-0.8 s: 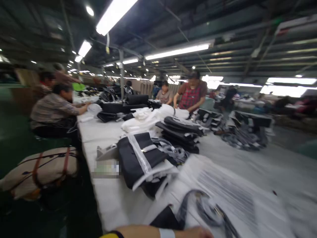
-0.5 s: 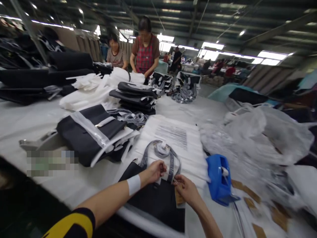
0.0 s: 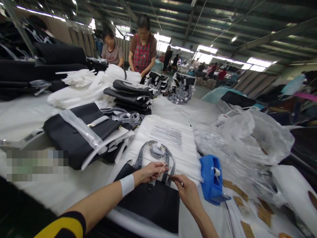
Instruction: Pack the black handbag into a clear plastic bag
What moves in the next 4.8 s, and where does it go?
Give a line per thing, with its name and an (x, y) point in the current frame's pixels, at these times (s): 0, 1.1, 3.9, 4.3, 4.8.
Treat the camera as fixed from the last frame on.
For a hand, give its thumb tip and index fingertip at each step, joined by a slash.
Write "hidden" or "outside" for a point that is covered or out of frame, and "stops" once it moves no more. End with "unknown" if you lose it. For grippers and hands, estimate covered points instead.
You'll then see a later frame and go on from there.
black handbag: (148, 202) (148, 202) hidden (141, 218) (139, 225)
brown paper hang tag: (171, 180) (159, 165) hidden (159, 189) (159, 189)
left hand: (166, 171)/(168, 166) (160, 163)/(157, 165) unknown
right hand: (176, 179)/(170, 177) (177, 179)/(176, 177) (239, 182)/(233, 183) (161, 205)/(148, 202) outside/(171, 218)

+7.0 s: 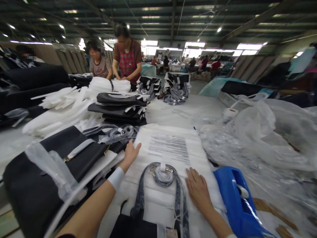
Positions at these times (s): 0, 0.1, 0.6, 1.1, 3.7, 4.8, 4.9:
black handbag: (146, 229) (146, 229) (146, 229) (146, 229) outside outside (145, 234)
clear plastic bag with printed text: (166, 155) (166, 155) (158, 155) (168, 156) (168, 156) (167, 150) (166, 150)
left hand: (141, 145)/(134, 141) (147, 143)/(136, 138) (143, 141)/(136, 138) (161, 148)/(156, 137) (154, 172)/(150, 160) (157, 165)/(158, 168) (157, 165)/(158, 167)
right hand: (189, 177)/(187, 169) (188, 180)/(187, 170) (185, 181)/(186, 171) outside unknown

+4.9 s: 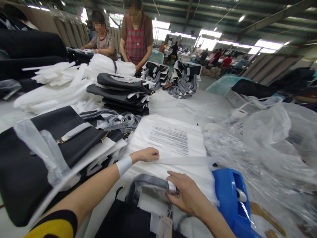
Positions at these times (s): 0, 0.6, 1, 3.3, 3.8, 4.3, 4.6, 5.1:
black handbag: (139, 223) (140, 218) (140, 218) hidden hidden (140, 214) (140, 231) outside
clear plastic bag with printed text: (168, 143) (169, 143) (168, 142) (171, 132) (171, 142) (170, 152) (169, 157) (170, 158)
left hand: (157, 158)/(157, 160) (160, 158)/(160, 159) (158, 150)/(158, 155) (149, 155)/(141, 146) unknown

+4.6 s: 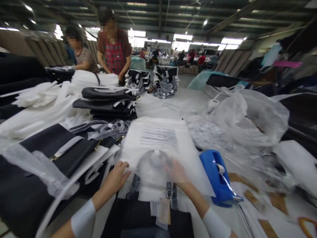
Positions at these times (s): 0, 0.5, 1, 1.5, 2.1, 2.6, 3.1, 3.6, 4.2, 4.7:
black handbag: (142, 221) outside stops
clear plastic bag with printed text: (158, 151) (160, 152) (157, 155) (157, 159) (155, 161) (154, 159) (156, 160) (158, 156) stops
left hand: (127, 171)/(128, 169) (126, 172)/(124, 166) (116, 175)/(117, 167) (108, 183)/(108, 178) (113, 200)/(111, 197) (111, 194)/(102, 180) (114, 185)/(117, 187) (117, 180)/(117, 179) (117, 189)/(115, 186) (119, 189)/(115, 185)

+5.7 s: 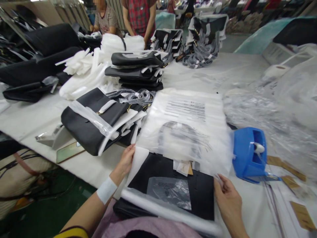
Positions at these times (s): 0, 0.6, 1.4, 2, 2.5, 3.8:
clear plastic bag with printed text: (183, 131) (180, 142) (178, 143) (177, 149) (178, 150) (180, 152)
left hand: (137, 146)/(137, 145) (128, 151)/(127, 154) (127, 168)/(127, 170) (117, 209)/(120, 194) (129, 189)/(122, 187) (134, 167)/(139, 164)
right hand: (214, 178)/(215, 174) (210, 194)/(213, 202) (209, 204)/(212, 209) outside (216, 223)/outside (202, 217)/(211, 235)

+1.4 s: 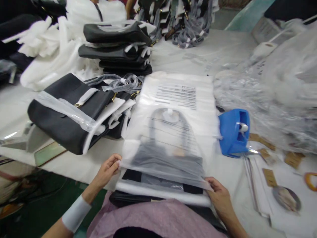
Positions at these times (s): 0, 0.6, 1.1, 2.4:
black handbag: (163, 173) (164, 180) (166, 178) (165, 177)
clear plastic bag with printed text: (171, 131) (171, 137) (172, 138) (174, 140)
left hand: (120, 162)/(121, 164) (113, 204)/(115, 189) (125, 182)/(117, 181) (128, 161)/(132, 157)
right hand: (201, 183)/(203, 186) outside/(216, 219) (208, 199)/(220, 213) (196, 196)/(203, 209)

